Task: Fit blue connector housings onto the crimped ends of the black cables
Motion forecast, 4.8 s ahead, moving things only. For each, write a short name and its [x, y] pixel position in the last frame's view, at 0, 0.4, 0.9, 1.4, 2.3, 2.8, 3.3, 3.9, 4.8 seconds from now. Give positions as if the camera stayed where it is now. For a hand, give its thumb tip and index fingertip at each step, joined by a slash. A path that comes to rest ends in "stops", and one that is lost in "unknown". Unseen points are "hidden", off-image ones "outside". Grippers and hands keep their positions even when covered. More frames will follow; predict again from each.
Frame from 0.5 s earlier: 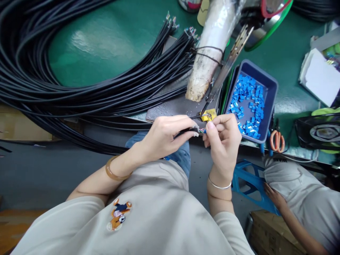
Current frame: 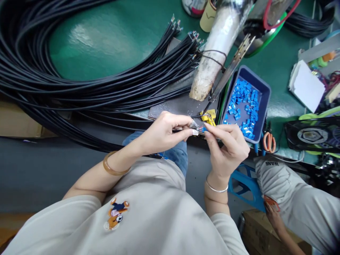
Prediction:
black cable with stripped end: [183, 129] [184, 129] [184, 129] [186, 125] [186, 121] [187, 120] [187, 120] [187, 119] [185, 129]
small blue connector housing: [204, 130] [204, 124] [204, 124] [204, 122] [205, 117] [205, 116] [206, 115] [206, 115] [203, 129]
left hand: [195, 131]/[192, 137] [194, 129]/[195, 133] [195, 131]/[196, 130] [194, 125]/[191, 130] [196, 120]/[196, 125] [197, 118]/[196, 123] [199, 118]/[197, 123] [197, 117]/[195, 123] [195, 130]/[191, 134]
right hand: [206, 131]/[206, 125] [197, 131]/[198, 131] [230, 132]/[245, 124] [203, 128]/[204, 125] [203, 126]/[206, 125] [203, 125]/[204, 125] [203, 124]/[204, 123] [204, 122]/[204, 121] [201, 132]/[202, 126]

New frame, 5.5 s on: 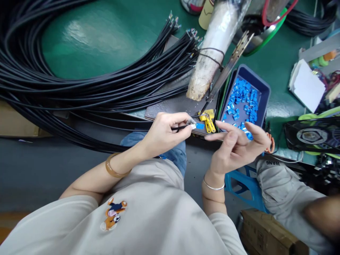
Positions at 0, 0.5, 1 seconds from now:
right hand: [230, 133]/[242, 126] [200, 127]/[202, 128] [200, 126]/[203, 126]

